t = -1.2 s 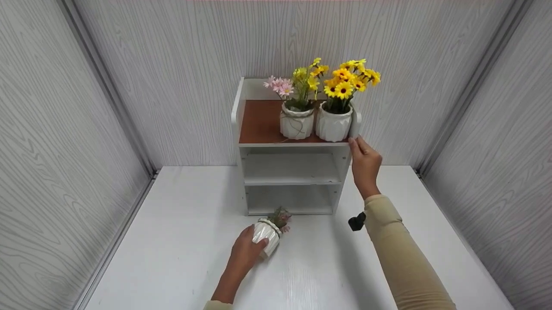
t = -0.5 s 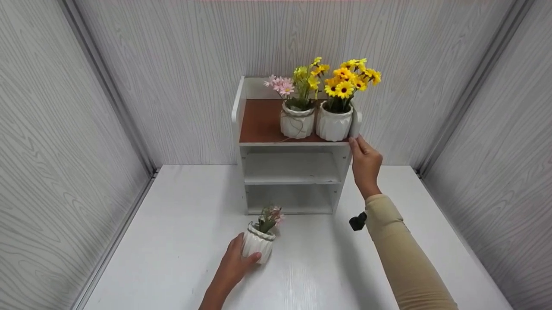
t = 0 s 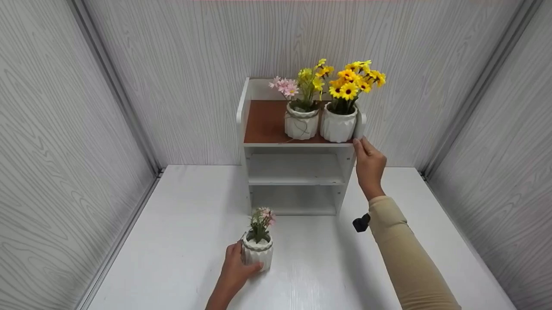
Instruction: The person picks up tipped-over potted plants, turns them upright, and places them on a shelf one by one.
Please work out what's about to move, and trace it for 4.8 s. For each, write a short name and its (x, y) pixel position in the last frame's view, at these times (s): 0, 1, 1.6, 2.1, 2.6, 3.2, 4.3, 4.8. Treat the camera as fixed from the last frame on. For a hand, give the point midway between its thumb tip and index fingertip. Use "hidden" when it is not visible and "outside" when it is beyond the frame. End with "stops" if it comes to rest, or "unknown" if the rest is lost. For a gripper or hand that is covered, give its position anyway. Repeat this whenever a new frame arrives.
white pot with pink flowers: (258, 249) (270, 239) (270, 239) (270, 240) (270, 239) (268, 221) (262, 144) (266, 130)
left hand: (250, 245) (263, 239) (262, 234) (264, 232) (264, 231) (261, 215) (256, 134) (258, 119)

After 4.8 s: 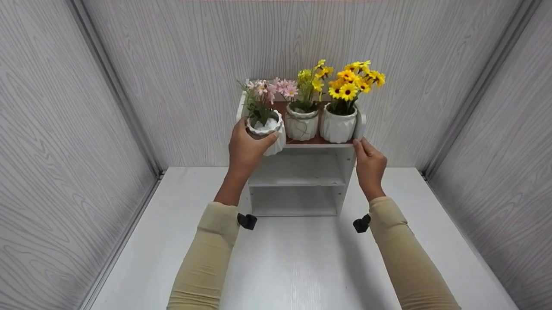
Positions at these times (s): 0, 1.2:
left hand: (258, 120) (261, 107)

